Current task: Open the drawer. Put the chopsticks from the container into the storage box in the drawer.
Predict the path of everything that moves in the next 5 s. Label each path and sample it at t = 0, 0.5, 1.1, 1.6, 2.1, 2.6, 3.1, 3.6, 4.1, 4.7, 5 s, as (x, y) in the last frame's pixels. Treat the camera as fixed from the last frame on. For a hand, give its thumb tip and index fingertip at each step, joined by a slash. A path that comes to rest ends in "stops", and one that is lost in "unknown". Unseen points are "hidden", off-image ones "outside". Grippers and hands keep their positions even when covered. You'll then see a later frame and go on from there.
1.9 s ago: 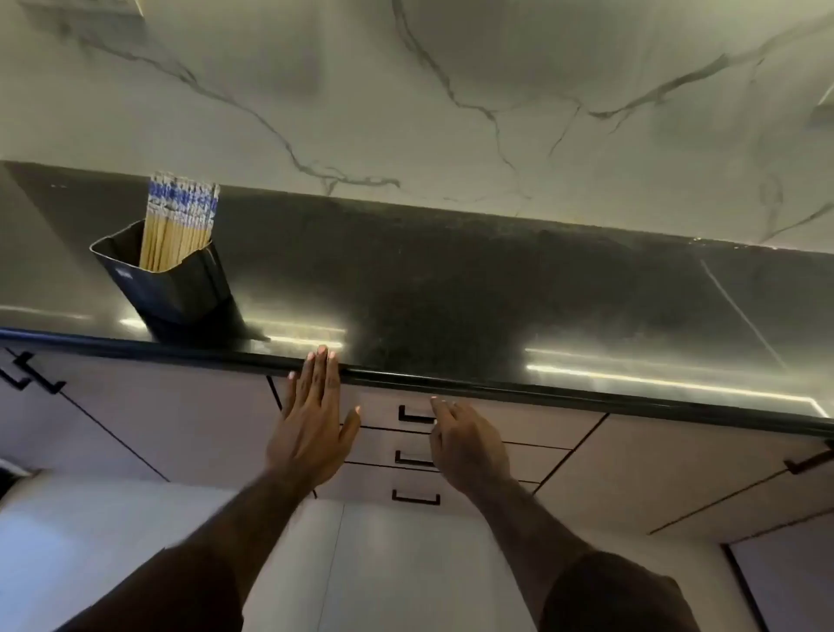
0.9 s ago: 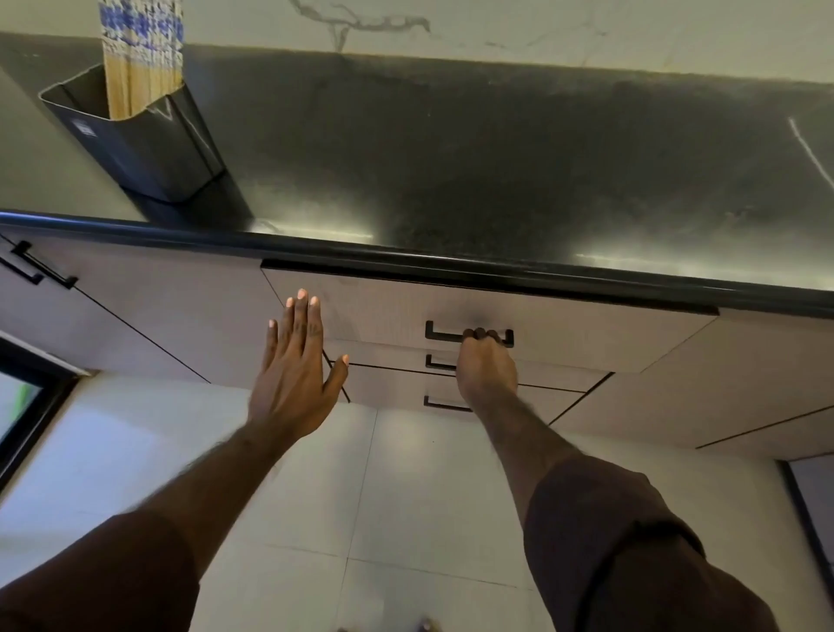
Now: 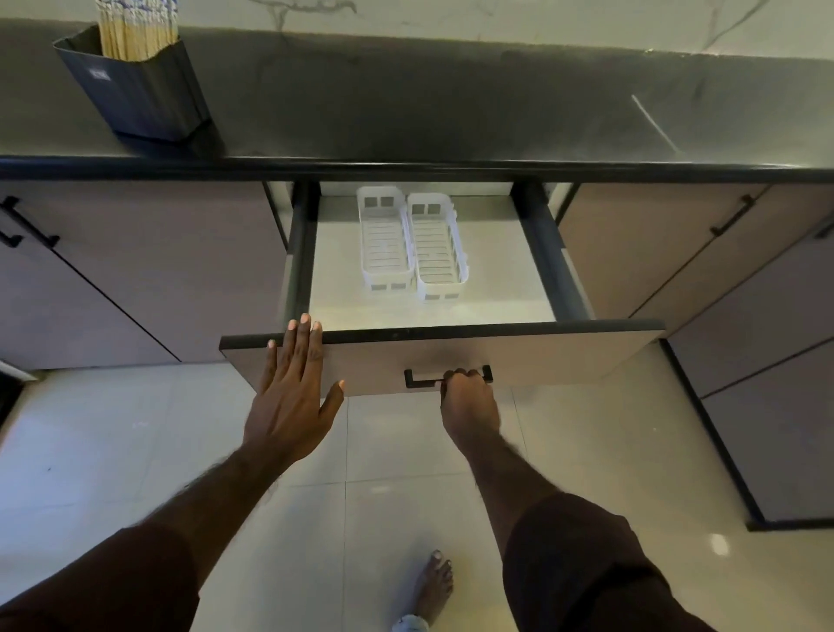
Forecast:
wide drawer with black handle: (437, 293) (443, 322) (451, 309) stops
bunch of blue-patterned wooden chopsticks: hidden hidden hidden hidden outside (104, 25) outside outside (355, 222) (378, 277) (374, 287)
left hand: (343, 379)/(313, 326) (352, 426)/(323, 366) (263, 168)/(196, 72) outside outside outside outside outside (347, 169)/(347, 162) (367, 254)/(378, 228) (371, 266)/(384, 252)
right hand: (439, 390)/(447, 385) (444, 431)/(452, 427) (294, 136)/(315, 164) outside outside outside outside outside (349, 229)/(332, 227) (370, 269)/(374, 275) (377, 276)/(377, 281)

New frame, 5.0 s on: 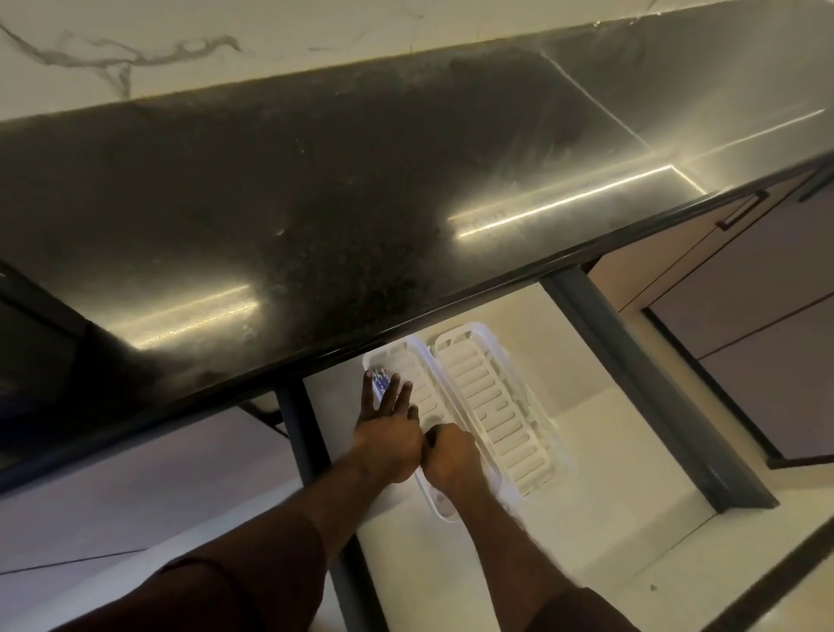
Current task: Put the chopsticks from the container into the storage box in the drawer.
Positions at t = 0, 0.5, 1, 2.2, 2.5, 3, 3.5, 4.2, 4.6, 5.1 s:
bunch of blue-patterned wooden chopsticks: hidden hidden hidden outside outside outside (250, 270) (452, 438) (427, 439) (424, 448)
left hand: (415, 438)/(415, 401) (426, 426)/(425, 414) (158, 141)/(178, 93) outside outside unknown
right hand: (426, 446)/(423, 446) (451, 418)/(447, 406) (283, 234)/(214, 206) outside outside outside (309, 374)/(289, 386) (481, 483)/(476, 488) (442, 452)/(447, 447) (432, 461)/(438, 438)

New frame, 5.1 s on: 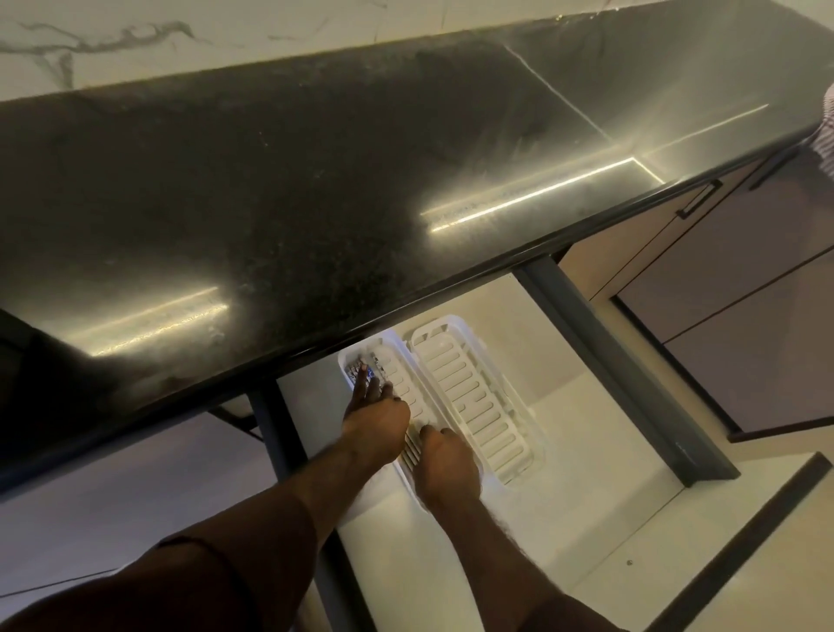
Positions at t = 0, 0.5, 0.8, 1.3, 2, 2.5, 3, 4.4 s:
bunch of blue-patterned wooden chopsticks: hidden hidden hidden outside outside outside (398, 398) (411, 427)
left hand: (392, 426)/(396, 389) (382, 318)/(390, 278) outside outside outside unknown
right hand: (413, 455)/(418, 432) (419, 326)/(413, 306) (1, 119)/outside outside outside outside (421, 456)/(409, 470) (417, 458)/(430, 420)

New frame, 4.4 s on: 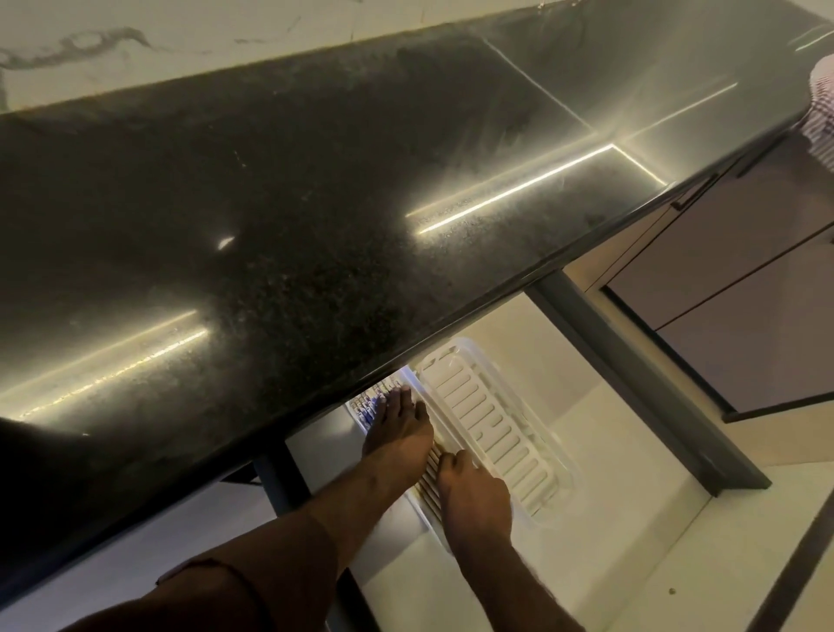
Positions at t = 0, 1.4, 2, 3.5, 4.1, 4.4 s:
bunch of blue-patterned wooden chopsticks: hidden outside outside hidden (724, 478) (636, 462)
left hand: (412, 451)/(414, 394) outside outside unknown
right hand: (439, 498)/(448, 454) outside outside outside (721, 527)/(707, 539) (620, 398)/(604, 406)

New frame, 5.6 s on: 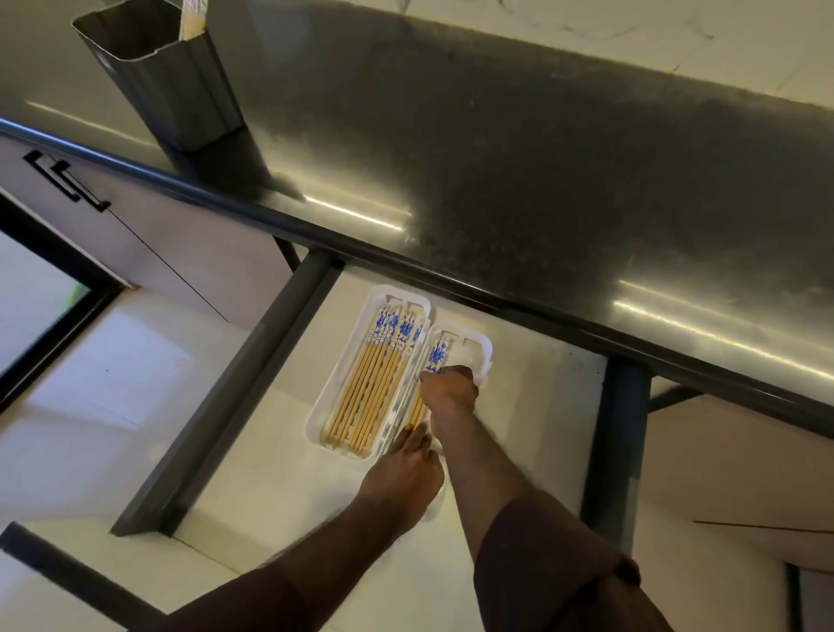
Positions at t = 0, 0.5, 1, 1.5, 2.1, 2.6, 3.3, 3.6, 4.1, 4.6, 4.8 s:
bunch of blue-patterned wooden chopsticks: (424, 395) (415, 407) (410, 421) stops
bunch of blue-patterned wooden chopsticks: hidden hidden hidden hidden hidden outside (182, 10) outside outside outside outside
left hand: (426, 474)/(432, 444) (429, 464)/(429, 456) (374, 443)/(395, 404) outside outside outside outside outside outside outside outside
right hand: (423, 373)/(439, 377) (419, 382)/(436, 368) (370, 297)/(366, 294) unknown

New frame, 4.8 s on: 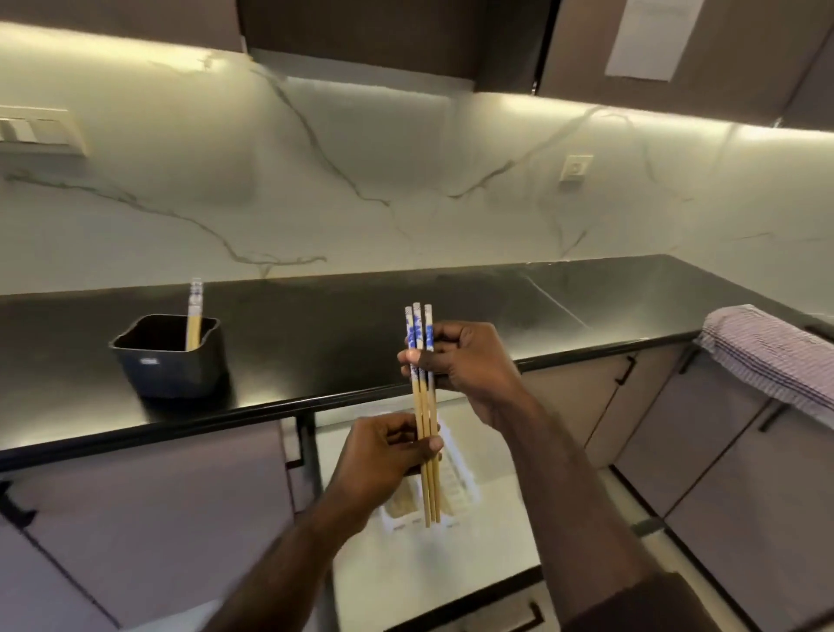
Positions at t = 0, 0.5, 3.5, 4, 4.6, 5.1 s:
bunch of blue-patterned wooden chopsticks: (425, 414) (512, 419) (435, 483) (432, 484) (428, 475) (428, 475)
left hand: (440, 443)/(442, 430) (538, 456)/(538, 444) (448, 468)/(448, 468) unknown
right hand: (409, 357)/(408, 344) (509, 369)/(506, 358) (434, 440)/(434, 439) (436, 441)/(435, 442) (444, 420)/(444, 418) (471, 359)/(464, 358)

